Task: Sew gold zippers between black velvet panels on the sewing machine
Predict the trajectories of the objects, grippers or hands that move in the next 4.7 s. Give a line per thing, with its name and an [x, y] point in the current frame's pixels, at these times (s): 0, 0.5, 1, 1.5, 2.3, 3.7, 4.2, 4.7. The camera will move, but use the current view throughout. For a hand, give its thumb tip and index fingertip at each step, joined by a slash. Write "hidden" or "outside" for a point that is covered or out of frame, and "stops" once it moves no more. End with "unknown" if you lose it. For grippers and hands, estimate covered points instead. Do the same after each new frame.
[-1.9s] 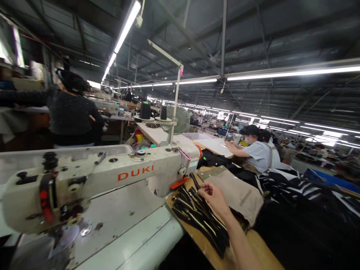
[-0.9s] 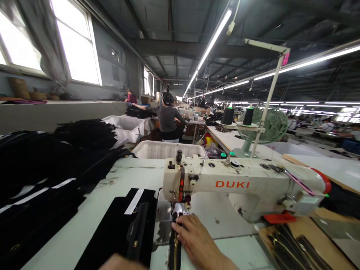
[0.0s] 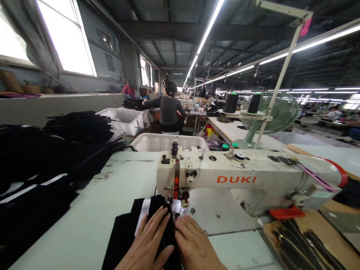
gold zipper with black tape: [177, 248] [174, 249] [174, 245] [174, 244] [175, 238] [171, 234] [171, 240] [171, 248]
black velvet panel with leather tab: [138, 238] [140, 239] [140, 236] [139, 238] [141, 229] [135, 229] [133, 234] [131, 241]
left hand: [165, 248]/[170, 219] [165, 257]/[172, 223] [165, 249]/[172, 218] [164, 249]/[174, 219] [162, 238]/[174, 213] [160, 235]/[174, 211] unknown
right hand: [173, 237]/[169, 230] [172, 241]/[169, 227] [172, 241]/[168, 229] [177, 235]/[170, 226] [173, 218]/[170, 211] [187, 219]/[172, 210] unknown

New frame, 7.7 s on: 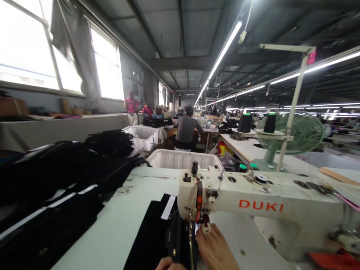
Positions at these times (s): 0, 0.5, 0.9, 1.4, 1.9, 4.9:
gold zipper with black tape: [191, 246] [190, 239] [190, 246] [191, 257] [189, 245] hidden
black velvet panel with leather tab: hidden hidden hidden [154, 247] [159, 224] hidden
right hand: [200, 235]/[191, 231] [199, 227]/[195, 221] unknown

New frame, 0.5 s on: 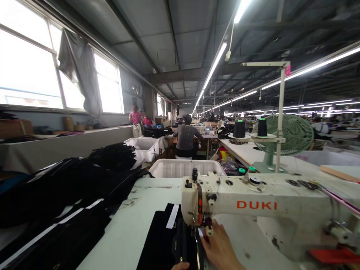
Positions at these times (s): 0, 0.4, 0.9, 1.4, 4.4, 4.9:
gold zipper with black tape: [198, 250] [198, 256] [199, 266] [197, 253] hidden [194, 269]
black velvet panel with leather tab: hidden hidden [163, 257] [167, 234] hidden [230, 269]
black velvet panel: hidden hidden hidden hidden [98, 209] [151, 255]

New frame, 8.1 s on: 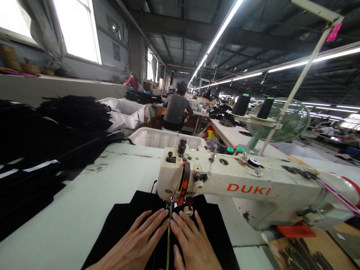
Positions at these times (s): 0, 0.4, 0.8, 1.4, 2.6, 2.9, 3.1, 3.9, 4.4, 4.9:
gold zipper with black tape: [169, 237] [169, 234] [169, 237] outside outside [169, 259] [169, 244] [170, 212] [170, 199] [171, 199]
black velvet panel with leather tab: [204, 234] [203, 232] [204, 233] outside outside outside [212, 259] [207, 221] [205, 216] [206, 216]
black velvet panel: [130, 232] [131, 230] [130, 231] outside outside outside [117, 261] [133, 213] [137, 204] [137, 203]
left hand: [150, 266]/[174, 223] [153, 261]/[175, 217] [153, 259]/[171, 217] outside outside outside unknown
right hand: [184, 246]/[167, 221] [183, 243]/[167, 219] [182, 238]/[168, 217] outside outside outside outside [169, 233]/[163, 232] [173, 221]/[168, 214] [172, 219]/[169, 215]

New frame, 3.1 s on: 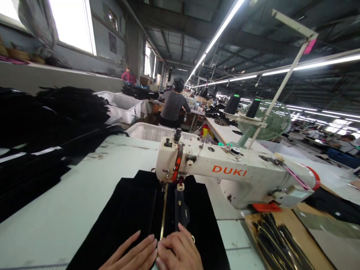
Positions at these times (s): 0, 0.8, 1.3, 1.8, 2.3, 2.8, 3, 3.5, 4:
gold zipper with black tape: [164, 214] [165, 192] [165, 183] stops
black velvet panel with leather tab: [197, 224] [195, 199] [194, 197] [195, 197] [195, 196] [195, 191] stops
black velvet panel: [122, 223] [133, 191] [136, 186] stops
right hand: [160, 251]/[155, 249] [163, 208]/[158, 207] [167, 201]/[163, 195] [166, 199]/[163, 196] [168, 200]/[167, 190] [170, 185]/[168, 181] [172, 196]/[170, 187] [166, 201]/[162, 197] [166, 199]/[163, 197]

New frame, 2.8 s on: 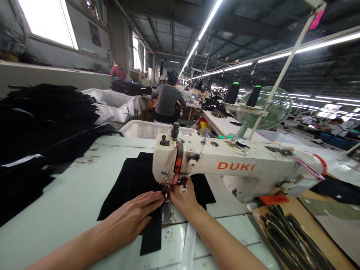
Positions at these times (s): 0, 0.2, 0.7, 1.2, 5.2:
gold zipper with black tape: [167, 184] [168, 185] [166, 185] [166, 185] outside
black velvet panel with leather tab: [199, 189] [199, 191] [198, 191] [199, 191] outside
left hand: [146, 216]/[166, 203] [146, 216]/[167, 202] [151, 209]/[164, 198] [145, 215]/[169, 205] unknown
right hand: [171, 185]/[169, 181] [174, 198]/[172, 188] [168, 203]/[164, 200] [168, 201]/[165, 200] outside

